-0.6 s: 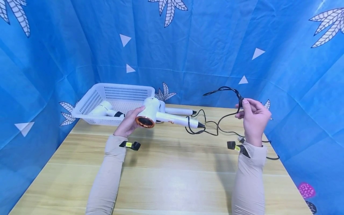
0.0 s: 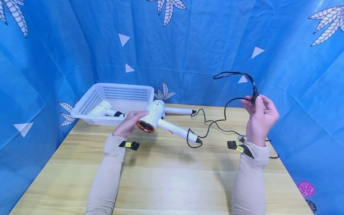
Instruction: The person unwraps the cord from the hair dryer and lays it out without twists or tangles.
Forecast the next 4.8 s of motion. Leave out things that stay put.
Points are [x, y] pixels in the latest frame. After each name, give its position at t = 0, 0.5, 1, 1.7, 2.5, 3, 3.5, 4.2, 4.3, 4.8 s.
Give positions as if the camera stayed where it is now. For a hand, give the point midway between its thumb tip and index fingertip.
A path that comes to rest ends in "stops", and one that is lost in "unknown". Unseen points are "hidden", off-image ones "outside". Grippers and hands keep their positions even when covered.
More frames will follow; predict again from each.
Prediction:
white hair dryer with orange ring and black cord: [157, 121] [152, 116] [138, 104] [165, 128] [157, 132] [159, 131] stops
left hand: [146, 114] [142, 110] [127, 102] [154, 123] [146, 127] [147, 129] [146, 129] [146, 130] [147, 130] [150, 128]
right hand: [256, 95] [288, 98] [295, 103] [302, 120] [317, 144] [292, 161] [272, 170] [254, 166] [251, 165] [248, 164]

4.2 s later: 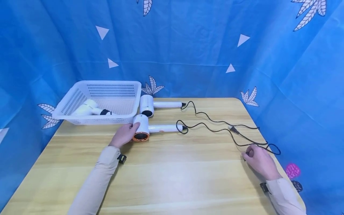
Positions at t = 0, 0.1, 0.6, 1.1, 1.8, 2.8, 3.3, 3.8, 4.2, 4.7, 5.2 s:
white hair dryer with orange ring and black cord: [146, 128] [146, 128] [148, 126] [150, 121] [148, 121] [161, 123] stops
left hand: [134, 126] [135, 127] [138, 124] [139, 120] [134, 123] [104, 110] [77, 98] [71, 103] [73, 107] [77, 112] [82, 114]
right hand: [243, 154] [240, 154] [237, 153] [230, 151] [222, 151] [193, 132] [158, 115] [128, 106] [118, 110] [114, 113] [117, 115]

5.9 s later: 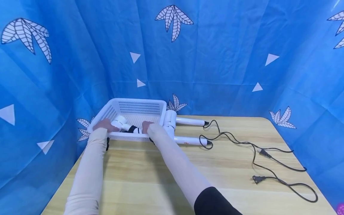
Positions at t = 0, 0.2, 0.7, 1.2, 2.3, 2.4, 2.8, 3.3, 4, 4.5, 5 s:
white hair dryer with black grille and black cord: [121, 124] [120, 122] [119, 117] [120, 113] [143, 111] [145, 112] [145, 112] [150, 112] [163, 120] [170, 126] [172, 132]
left hand: [112, 128] [112, 127] [108, 119] [109, 115] [132, 109] [133, 108] [132, 107] [138, 106] [152, 115] [160, 123] [162, 128]
right hand: [141, 132] [141, 132] [137, 122] [139, 117] [165, 111] [167, 111] [171, 111] [178, 110] [193, 118] [201, 125] [203, 129]

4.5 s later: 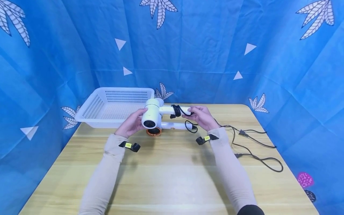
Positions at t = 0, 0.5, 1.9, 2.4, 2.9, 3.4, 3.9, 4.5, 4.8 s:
white hair dryer with black grille and black cord: [156, 111] [158, 117] [158, 117] [158, 118] [160, 119] [160, 121] [162, 124] stops
left hand: [146, 110] [149, 115] [149, 117] [149, 117] [150, 119] [150, 121] [153, 123] stops
right hand: [186, 111] [188, 115] [193, 108] [185, 127] [176, 123] [180, 122] unknown

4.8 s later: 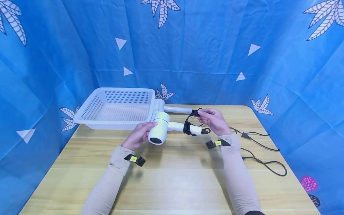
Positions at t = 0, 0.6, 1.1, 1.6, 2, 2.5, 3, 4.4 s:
white hair dryer with black grille and black cord: [164, 127] [162, 125] [161, 124] [160, 123] stops
left hand: [155, 126] [154, 124] [153, 123] [152, 123] [151, 121] [148, 120] [147, 119] [150, 121]
right hand: [197, 112] [195, 113] [192, 117] [190, 117] [189, 122] [188, 128] [187, 134] [198, 124]

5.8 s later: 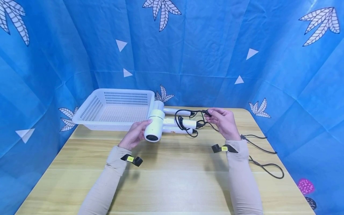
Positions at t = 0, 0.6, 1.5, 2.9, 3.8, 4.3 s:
right hand: [206, 110] [204, 114] [197, 129] [192, 138] [197, 131] [201, 125]

